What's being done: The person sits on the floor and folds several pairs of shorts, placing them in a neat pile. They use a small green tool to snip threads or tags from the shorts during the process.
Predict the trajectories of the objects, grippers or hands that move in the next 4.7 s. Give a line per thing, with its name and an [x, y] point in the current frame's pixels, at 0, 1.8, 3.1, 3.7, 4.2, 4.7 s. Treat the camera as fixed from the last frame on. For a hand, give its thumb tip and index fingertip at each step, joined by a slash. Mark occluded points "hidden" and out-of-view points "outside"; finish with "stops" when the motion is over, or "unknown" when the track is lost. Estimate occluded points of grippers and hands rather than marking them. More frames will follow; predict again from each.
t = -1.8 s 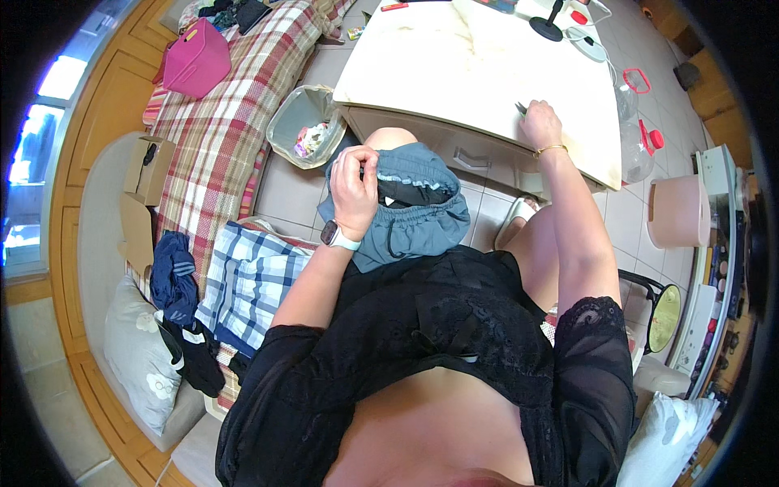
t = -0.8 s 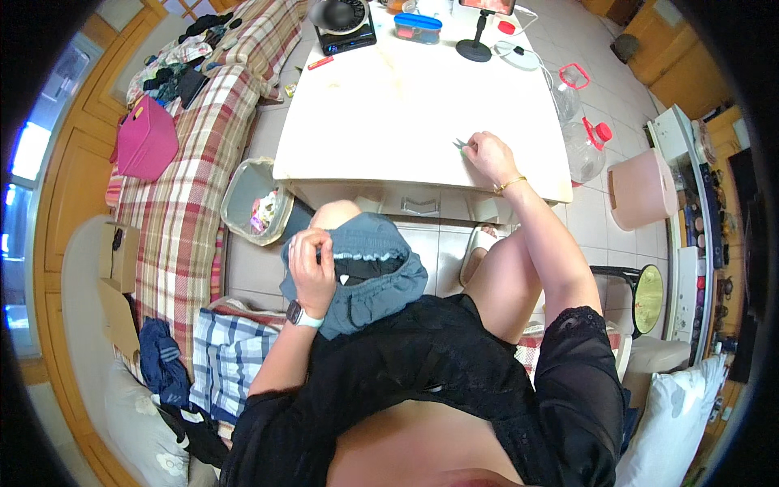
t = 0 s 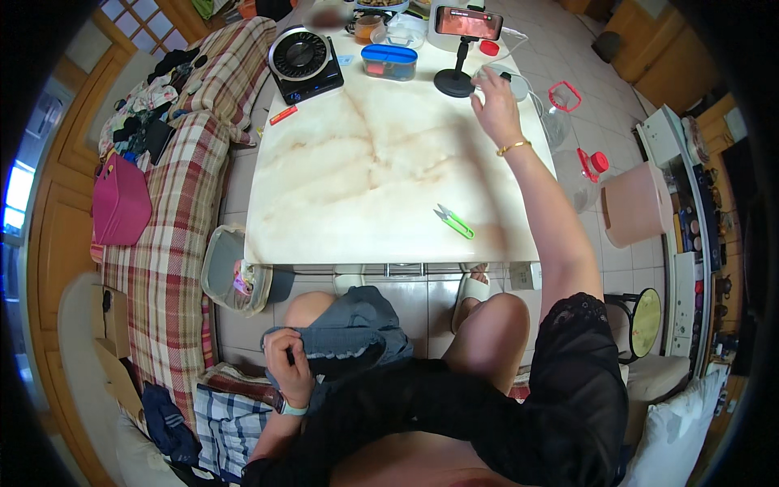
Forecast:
blue-gray shorts: [344, 338] [345, 330] [345, 342] [346, 359] stops
right hand: [475, 97]/[476, 83] [486, 44]/[488, 36] [450, 230]/[457, 215] [459, 219]/[461, 212] stops

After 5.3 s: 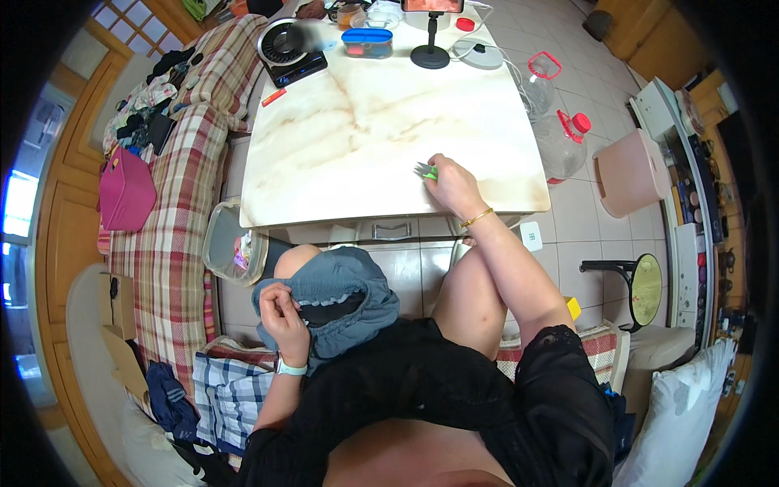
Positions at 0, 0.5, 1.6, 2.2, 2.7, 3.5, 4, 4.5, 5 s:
green thread snips: [431, 173] [436, 171] [442, 169] [442, 170] [443, 170] [442, 171] [343, 246] [326, 289] [322, 287]
blue-gray shorts: [333, 303] [334, 307] [336, 307] [336, 307] [336, 306] [337, 306] [345, 306] [346, 312] [347, 312]

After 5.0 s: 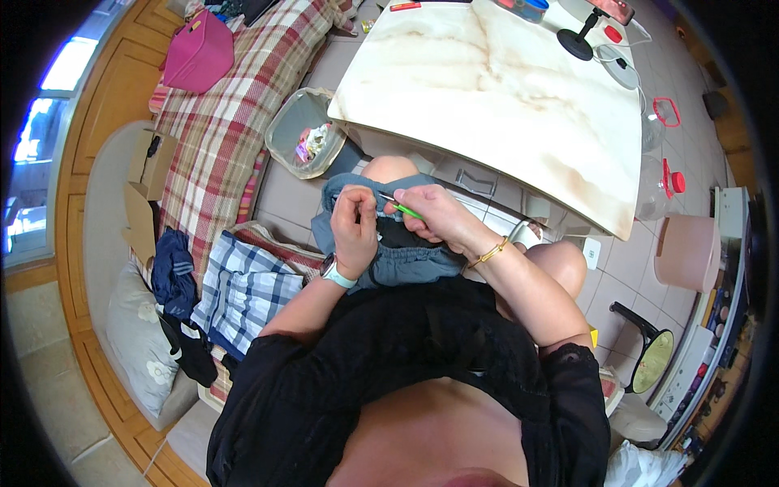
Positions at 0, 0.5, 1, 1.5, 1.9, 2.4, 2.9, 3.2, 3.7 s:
green thread snips: [403, 208] [404, 209] [403, 210] [430, 202] [543, 133] [546, 119] stops
left hand: [371, 197]/[371, 201] [372, 199]/[372, 204] [375, 202]/[372, 207] [330, 194]/[333, 196] [287, 132]/[283, 136] [294, 117]/[290, 108] outside outside outside
right hand: [396, 192]/[392, 216] [397, 190]/[389, 215] [396, 194]/[390, 215] [433, 200]/[434, 214] [535, 134]/[539, 130] [554, 138]/[556, 117] [627, 38]/[641, 16] [621, 22]/outside [624, 14]/[622, 7]

